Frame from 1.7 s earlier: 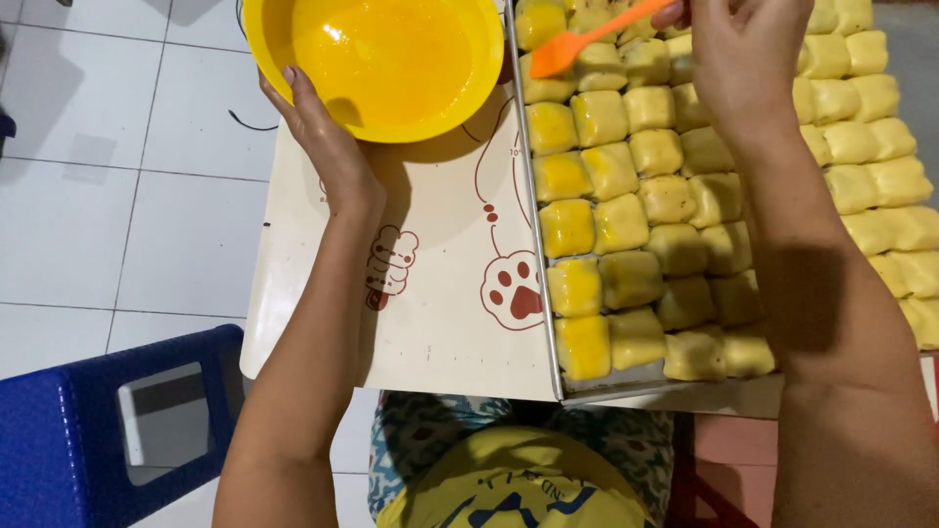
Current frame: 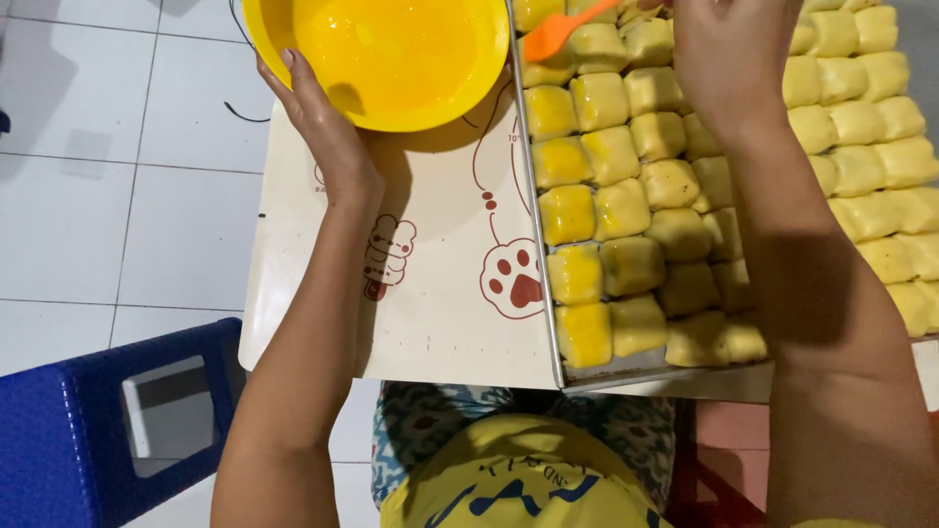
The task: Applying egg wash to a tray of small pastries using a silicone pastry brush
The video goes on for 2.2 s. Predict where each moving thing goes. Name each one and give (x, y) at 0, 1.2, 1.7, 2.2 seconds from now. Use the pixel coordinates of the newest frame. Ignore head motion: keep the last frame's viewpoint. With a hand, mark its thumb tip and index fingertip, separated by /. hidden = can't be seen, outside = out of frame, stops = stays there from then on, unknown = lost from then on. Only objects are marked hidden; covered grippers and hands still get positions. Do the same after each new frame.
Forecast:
yellow plastic bowl: (377, 29) (380, 35) (407, 29) (418, 22)
orange silicone pastry brush: hidden (692, 78) (666, 2) outside
left hand: (284, 58)/(256, 59) (291, 61)/(259, 55) (308, 56)/(278, 49) (311, 56)/(286, 50)

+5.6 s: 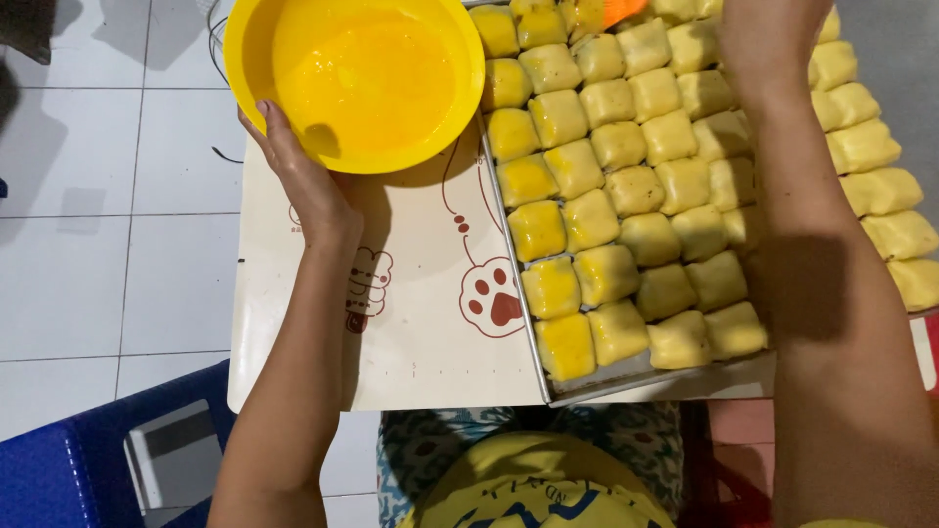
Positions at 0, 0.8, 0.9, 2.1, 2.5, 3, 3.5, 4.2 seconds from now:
orange silicone pastry brush: hidden (487, 17) (487, 17) (647, 23) (657, 11) (677, 16) (639, 8) hidden
left hand: (262, 116)/(245, 93) (271, 104)/(247, 97) (272, 103)/(249, 97) (270, 110)/(252, 110) (261, 114)/(231, 114) (261, 111)/(235, 108) (266, 110)/(237, 106) (275, 112)/(244, 101)

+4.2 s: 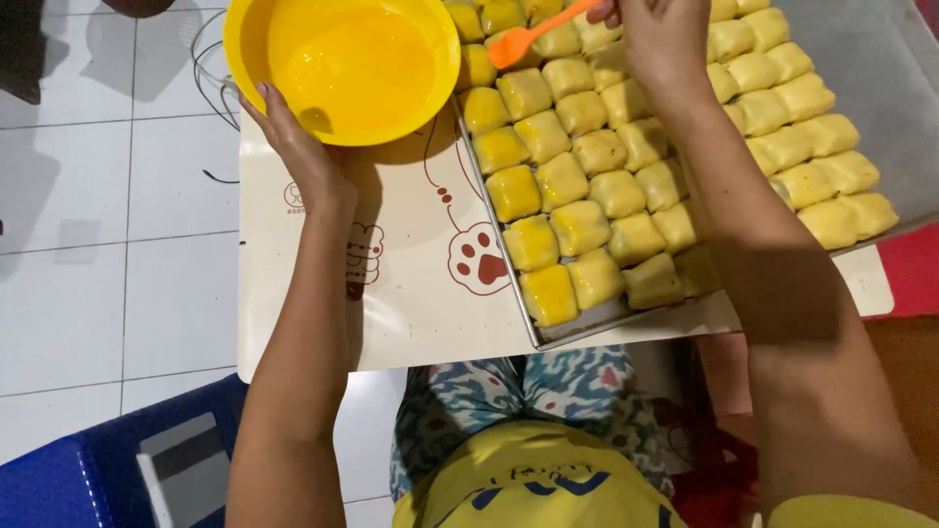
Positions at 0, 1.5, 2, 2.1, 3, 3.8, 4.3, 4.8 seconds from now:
yellow plastic bowl: (342, 48) (365, 49) (357, 52) (360, 50) (369, 49) (364, 49) (359, 46) (354, 45)
orange silicone pastry brush: hidden (632, 27) (656, 18) (647, 19) outside (633, 22) (631, 38) outside
left hand: (262, 90)/(234, 92) (280, 81)/(267, 65) (275, 83)/(258, 73) (275, 82)/(274, 65) (284, 81)/(280, 58) (275, 81)/(282, 61) (273, 83)/(277, 62) (270, 81)/(256, 68)

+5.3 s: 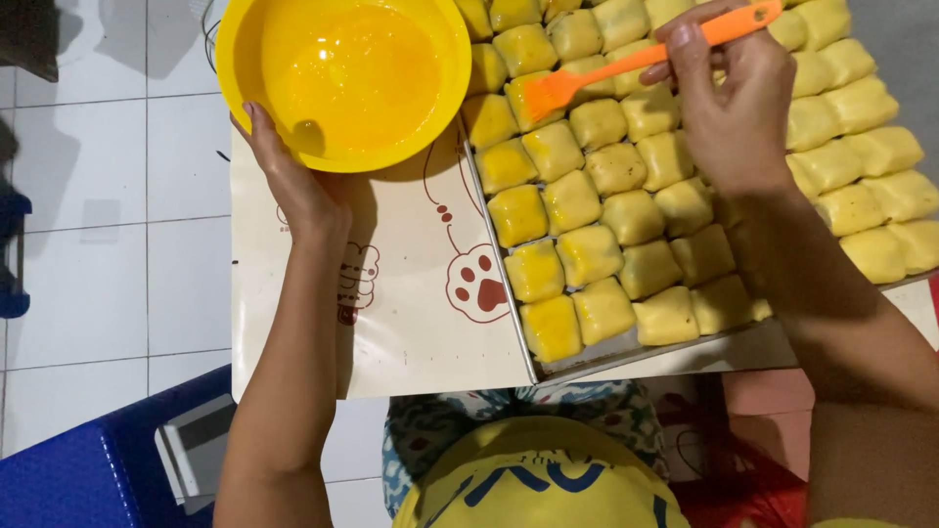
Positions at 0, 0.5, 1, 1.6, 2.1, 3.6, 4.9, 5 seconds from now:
yellow plastic bowl: (343, 59) (346, 64) (344, 60) (340, 61) (342, 62) (390, 79) (362, 73) (364, 71)
orange silicone pastry brush: (651, 54) (670, 59) (596, 79) (594, 71) (604, 94) (552, 46) (694, 139) (678, 137)
left hand: (247, 108)/(233, 94) (251, 109)/(246, 83) (249, 109)/(236, 92) (248, 110)/(234, 94) (248, 111)/(231, 100) (288, 112)/(299, 80) (266, 108)/(284, 74) (266, 109)/(281, 75)
right hand: (688, 14)/(666, 33) (705, 27)/(675, 44) (626, 46)/(608, 63) (614, 54)/(606, 81) (627, 69)/(621, 99) (691, 31)/(674, 36) (724, 125)/(709, 134) (708, 122)/(696, 128)

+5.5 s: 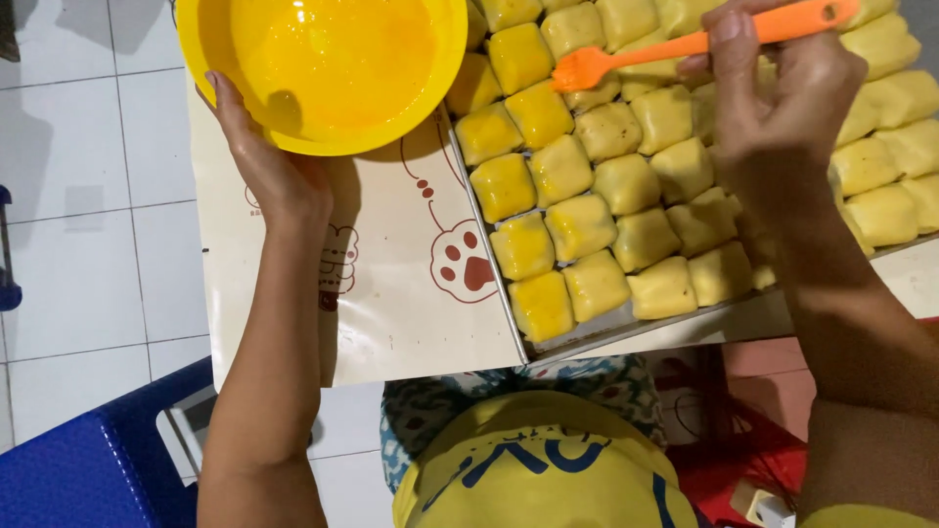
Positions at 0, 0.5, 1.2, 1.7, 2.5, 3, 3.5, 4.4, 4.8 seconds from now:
yellow plastic bowl: (323, 32) (323, 33) (320, 33) (317, 34) (305, 38) (296, 37) (296, 34) (307, 40) (330, 34)
orange silicone pastry brush: (697, 43) (703, 95) (618, 111) (615, 106) (587, 39) (577, 41) (629, 74) (722, 134) (715, 230)
left hand: (210, 79)/(228, 42) (213, 79)/(227, 42) (210, 77)/(223, 42) (206, 81)/(218, 44) (196, 81)/(206, 49) (189, 84)/(192, 54) (188, 83)/(190, 52) (202, 84)/(200, 53) (226, 90)/(236, 49)
right hand: (729, 10)/(708, 31) (750, 77)/(718, 96) (633, 105)/(622, 123) (621, 83)/(621, 95) outside/(590, 18) (609, 20)/(597, 25) unknown

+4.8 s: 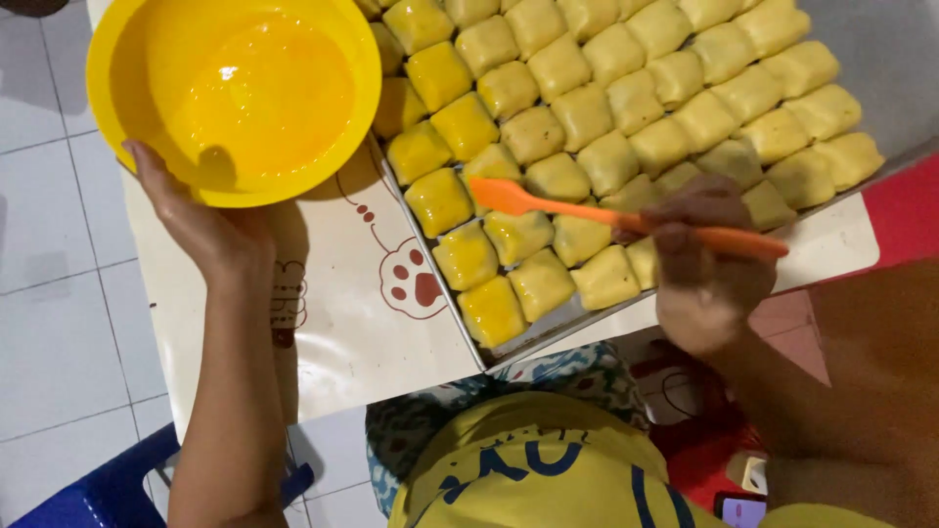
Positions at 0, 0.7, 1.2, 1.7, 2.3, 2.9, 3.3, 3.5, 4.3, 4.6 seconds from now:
yellow plastic bowl: (235, 79) (318, 249) (331, 312) (350, 285) (312, 263) (282, 261) (272, 264) (255, 266) stops
orange silicone pastry brush: (619, 219) (583, 314) (542, 361) (547, 240) (666, 163) (661, 216) (666, 218) (671, 227) (671, 159) (635, 158)
left hand: (131, 149)/(143, 106) (209, 331)/(209, 267) (238, 421)/(233, 342) (243, 394)/(244, 325) (217, 373)/(212, 316) (207, 370)/(193, 318) (200, 374)/(185, 327) (188, 377)/(171, 331) (187, 380)/(179, 324) (196, 377)/(182, 321)
right hand: (666, 231)/(664, 227) (639, 344)/(608, 313) (566, 377)/(539, 354) (631, 204)/(594, 230) (747, 132)/(711, 143) (706, 196)/(680, 205) (702, 203)/(683, 207) (715, 210)/(696, 222) (702, 134)/(683, 143) (670, 141)/(653, 177)

